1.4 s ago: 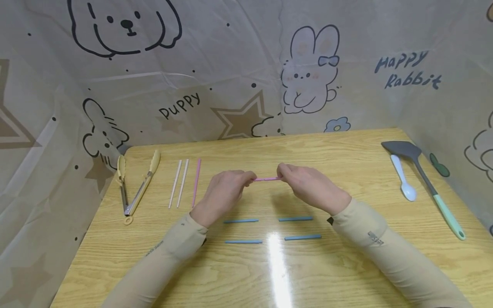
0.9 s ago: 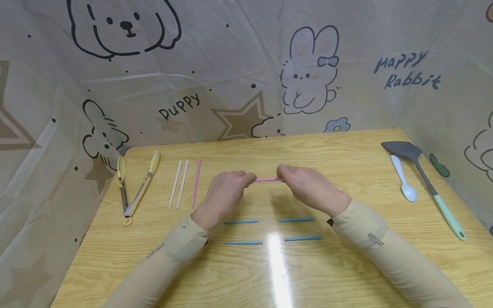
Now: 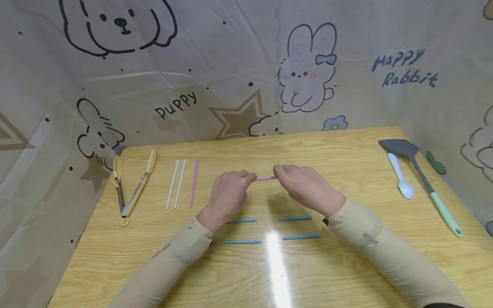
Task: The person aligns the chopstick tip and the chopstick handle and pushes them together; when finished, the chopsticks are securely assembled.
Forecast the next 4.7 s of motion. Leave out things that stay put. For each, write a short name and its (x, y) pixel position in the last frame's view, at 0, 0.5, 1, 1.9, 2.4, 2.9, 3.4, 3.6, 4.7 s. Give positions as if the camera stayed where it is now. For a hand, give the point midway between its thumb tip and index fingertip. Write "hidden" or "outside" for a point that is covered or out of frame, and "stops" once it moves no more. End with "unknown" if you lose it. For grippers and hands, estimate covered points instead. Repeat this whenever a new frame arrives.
pink chopstick tip: (257, 179) (257, 180) (259, 186) (221, 194) (204, 198) (204, 196) stops
pink chopstick handle: (271, 177) (270, 178) (264, 185) (223, 164) (207, 170) stops
left hand: (247, 179) (246, 181) (251, 188) (221, 175) (207, 181) (206, 181) (205, 181) (208, 178) (246, 221)
right hand: (283, 177) (284, 176) (273, 181) (266, 180) (267, 185) (268, 189) (270, 190) (271, 189) (293, 219)

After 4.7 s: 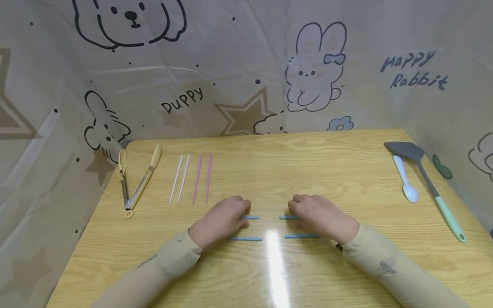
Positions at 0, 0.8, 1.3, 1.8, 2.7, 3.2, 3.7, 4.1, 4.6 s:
blue chopstick tip: (248, 217) (249, 213) (246, 199) (250, 185) (256, 185) (258, 186) stops
blue chopstick handle: (291, 217) (287, 213) (288, 193) (286, 184) (279, 183) (276, 184) stops
left hand: (248, 218) (238, 210) (239, 197) (244, 185) (251, 187) (253, 188) (249, 187) stops
right hand: (295, 218) (299, 208) (299, 193) (298, 184) (288, 182) stops

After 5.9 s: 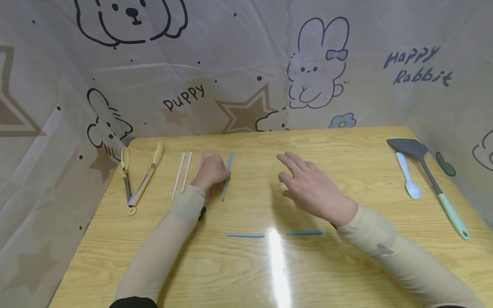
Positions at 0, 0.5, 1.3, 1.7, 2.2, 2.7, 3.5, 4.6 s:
blue chopstick tip: (246, 235) (246, 235) (246, 235) (246, 235) (252, 235) (254, 236) (254, 217) (261, 193)
blue chopstick handle: (305, 233) (305, 233) (305, 233) (305, 233) (300, 234) (299, 231) (295, 217) (281, 194)
left hand: (226, 176) (225, 174) (243, 177) (253, 215) (250, 234) (248, 233) (240, 214) (249, 194)
right hand: (284, 188) (286, 189) (285, 203) (291, 221) (300, 231) (303, 228) (302, 214) (289, 193)

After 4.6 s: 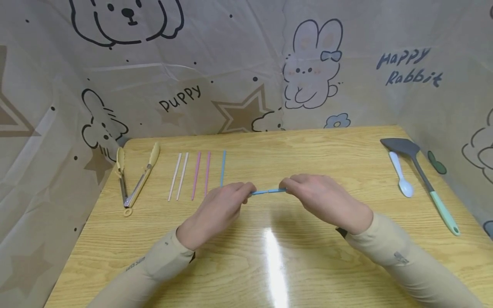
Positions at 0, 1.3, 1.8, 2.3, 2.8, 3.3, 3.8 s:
blue chopstick tip: (257, 192) (257, 195) (257, 195) (255, 199) (260, 205) (235, 201) (237, 189)
blue chopstick handle: (277, 190) (271, 193) (270, 192) (266, 196) (263, 200) (249, 168) (239, 162)
left hand: (246, 194) (247, 197) (247, 195) (245, 203) (255, 207) (244, 182) (237, 175)
right hand: (285, 191) (285, 190) (286, 189) (281, 192) (275, 196) (267, 191) (270, 196)

